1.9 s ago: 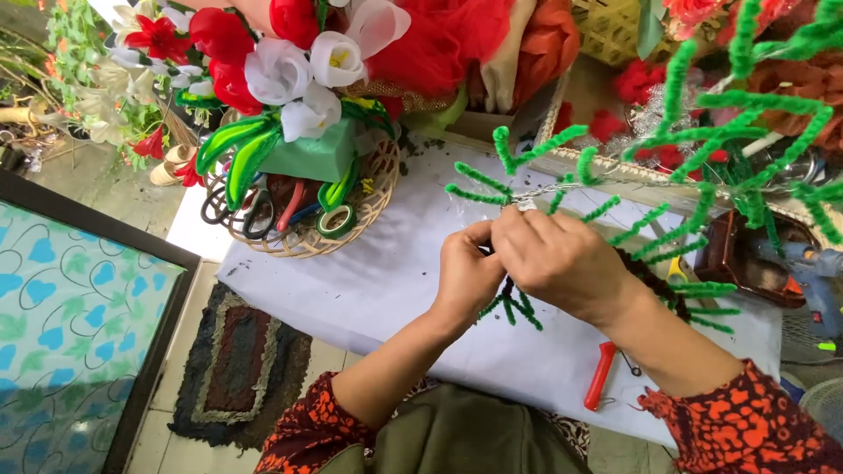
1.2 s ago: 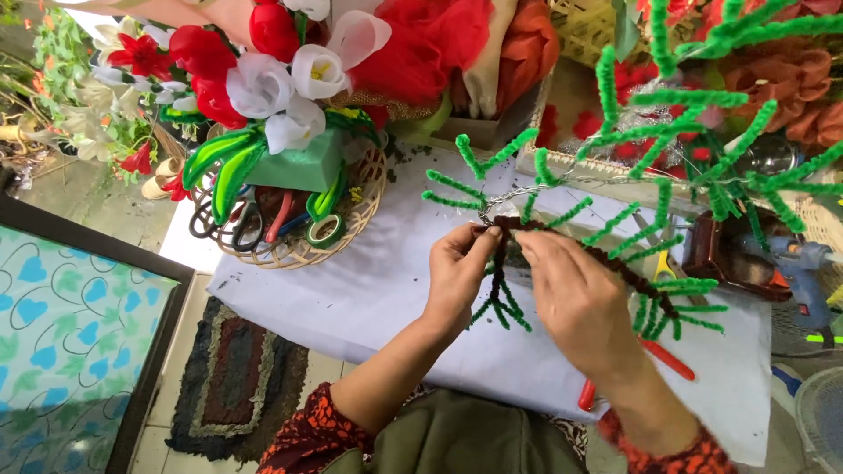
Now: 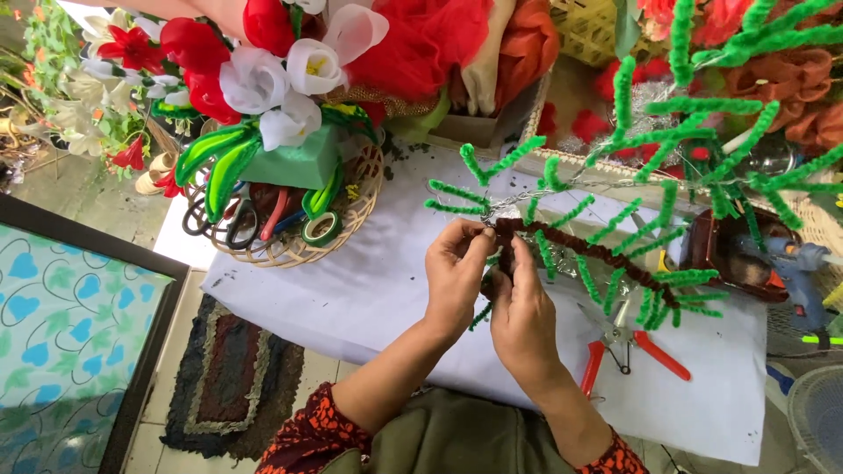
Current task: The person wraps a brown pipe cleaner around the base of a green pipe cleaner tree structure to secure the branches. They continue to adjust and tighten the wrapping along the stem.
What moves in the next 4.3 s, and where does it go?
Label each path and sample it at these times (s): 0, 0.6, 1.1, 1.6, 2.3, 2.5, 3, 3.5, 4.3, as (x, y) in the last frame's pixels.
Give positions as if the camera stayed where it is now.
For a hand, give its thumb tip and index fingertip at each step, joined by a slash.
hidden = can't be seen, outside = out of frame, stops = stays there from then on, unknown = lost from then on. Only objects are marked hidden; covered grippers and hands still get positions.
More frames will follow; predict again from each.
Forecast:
green pipe cleaner tree: (593, 217) (599, 214) (599, 211) (600, 214) (599, 215) (599, 214) (601, 217) (611, 224) (608, 233)
left hand: (489, 234)/(492, 236) (492, 238)/(494, 242) (494, 237)/(501, 240) (489, 235)/(489, 239) (493, 235)/(488, 225) (490, 236)/(485, 219) (491, 236)/(494, 226) (494, 236)/(505, 238) (493, 244)/(498, 234)
right hand: (501, 278)/(516, 239) (508, 269)/(517, 233) (521, 261)/(519, 239) (508, 266)/(509, 239) (509, 260)/(505, 239) (513, 261)/(505, 238) (507, 258)/(505, 238) (509, 267)/(508, 244) (513, 284)/(512, 265)

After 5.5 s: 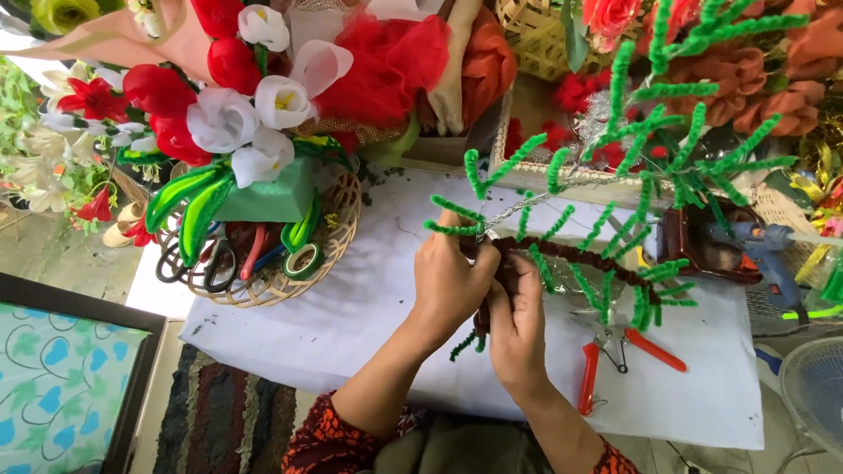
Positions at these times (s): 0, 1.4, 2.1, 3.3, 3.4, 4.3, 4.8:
left hand: (485, 247)/(470, 239) (487, 241)/(492, 261) (505, 247)/(489, 273) (502, 244)/(507, 238) (502, 238)/(510, 237) (500, 239)/(496, 249) (497, 241)/(482, 258)
right hand: (495, 280)/(494, 256) (508, 283)/(511, 257) (501, 281)/(507, 253) (499, 275)/(501, 244) (502, 275)/(509, 240) (503, 278)/(505, 248) (503, 277)/(506, 248)

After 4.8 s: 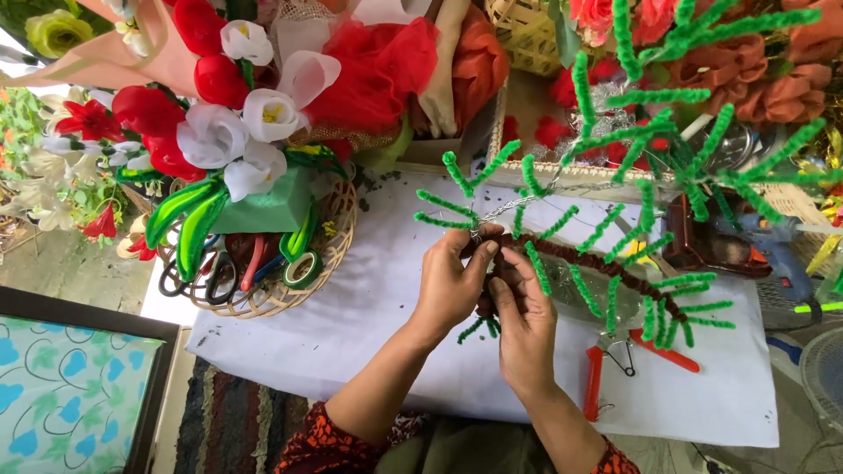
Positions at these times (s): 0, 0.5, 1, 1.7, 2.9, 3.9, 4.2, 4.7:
green pipe cleaner tree: (586, 237) (589, 230) (584, 224) (571, 228) (549, 210) (534, 173) stops
left hand: (491, 245)/(476, 263) (503, 235)/(498, 250) (501, 239)/(500, 238) (500, 246)/(497, 233) (471, 207)/(470, 196) (465, 197)/(466, 179) (463, 202)/(461, 180) (464, 204)/(469, 187)
right hand: (498, 282)/(501, 252) (496, 275)/(498, 245) (500, 273)/(497, 253) (535, 290)/(529, 257) (585, 275)/(606, 273) (564, 254)/(592, 236) (566, 257)/(600, 231) (639, 311)/(671, 271)

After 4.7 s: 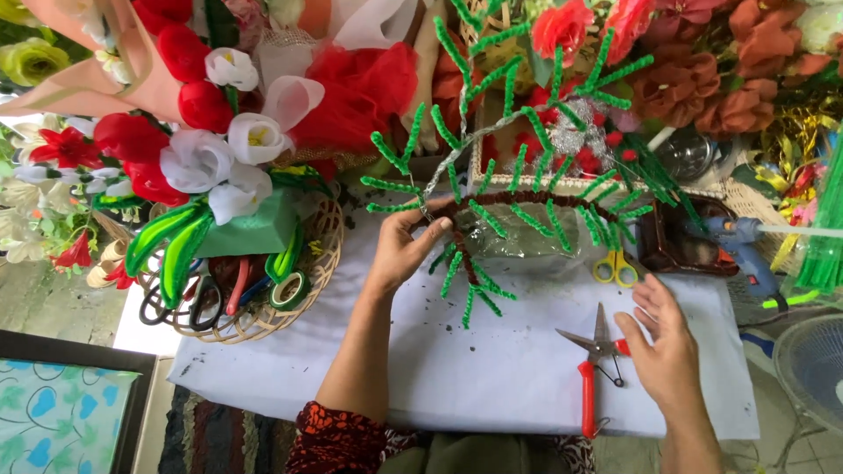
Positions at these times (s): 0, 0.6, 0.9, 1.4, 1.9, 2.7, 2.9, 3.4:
red-handled pliers: (601, 349) (605, 348) (605, 341) (607, 319) (611, 288) (611, 278) stops
left hand: (449, 221)/(454, 205) (447, 218)/(451, 211) (441, 213)/(434, 234) (440, 220)/(445, 212) (431, 220)/(437, 197) (425, 221)/(432, 208) (427, 222)/(435, 196) (421, 216)/(418, 203)
right hand: (622, 317)/(648, 277) (585, 373)/(633, 341) (583, 362)/(623, 331) (588, 344)/(618, 317) (588, 305)/(625, 278) (676, 354)/(697, 336) (677, 355)/(699, 341) (676, 347)/(688, 339)

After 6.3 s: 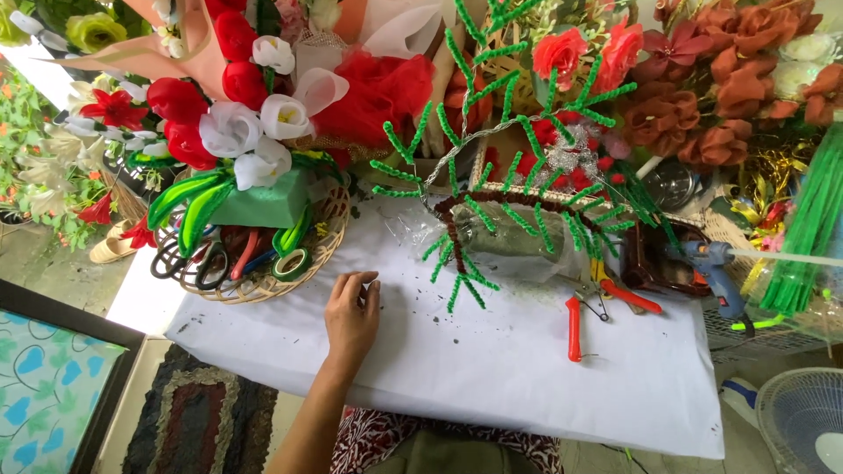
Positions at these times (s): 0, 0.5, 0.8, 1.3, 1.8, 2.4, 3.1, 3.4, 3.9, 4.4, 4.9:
brown pipe cleaner: hidden hidden hidden (488, 335) (481, 369) (498, 379) (488, 393) (478, 369) (498, 271) (540, 305) (541, 280)
left hand: (374, 283)/(375, 278) (375, 283)/(376, 278) (371, 283)/(373, 277) (438, 347)/(443, 309) (462, 355)/(468, 347) (470, 366)/(476, 354) (459, 374)/(457, 376) (462, 359)/(461, 347) (430, 227)/(427, 211) (445, 232)/(442, 227) (441, 226)/(443, 216)

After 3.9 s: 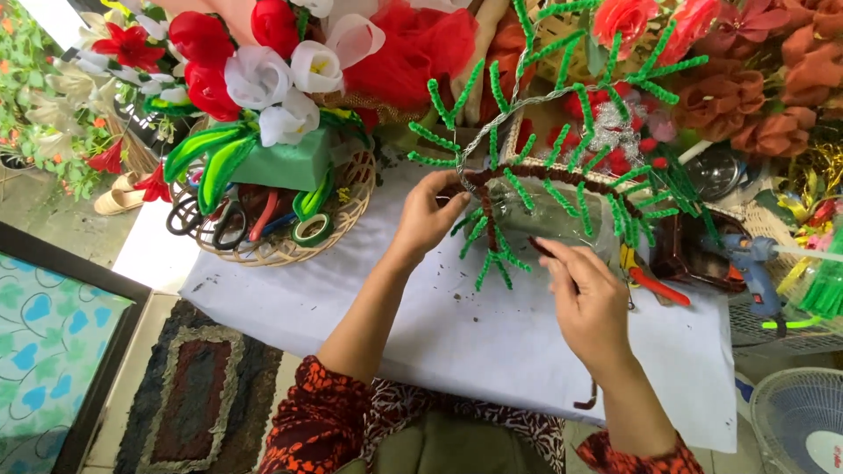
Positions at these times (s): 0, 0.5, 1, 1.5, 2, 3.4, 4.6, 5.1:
brown pipe cleaner: (543, 248) (584, 285) (586, 260) (581, 259) (573, 263) (597, 246) (602, 246) (502, 218)
left hand: (466, 197)/(463, 180) (478, 204)/(474, 199) (475, 197)/(478, 187) (474, 194)/(476, 183) (473, 200)/(466, 195) (469, 202)/(472, 196) (484, 204)/(473, 203) (486, 196)/(478, 195)
right hand: (552, 261)/(538, 245) (517, 200)/(514, 199) (504, 188)/(503, 195) (505, 188)/(491, 195) (507, 188)/(494, 193) (509, 204)/(496, 201) (510, 206)/(495, 205) (512, 230)/(507, 216)

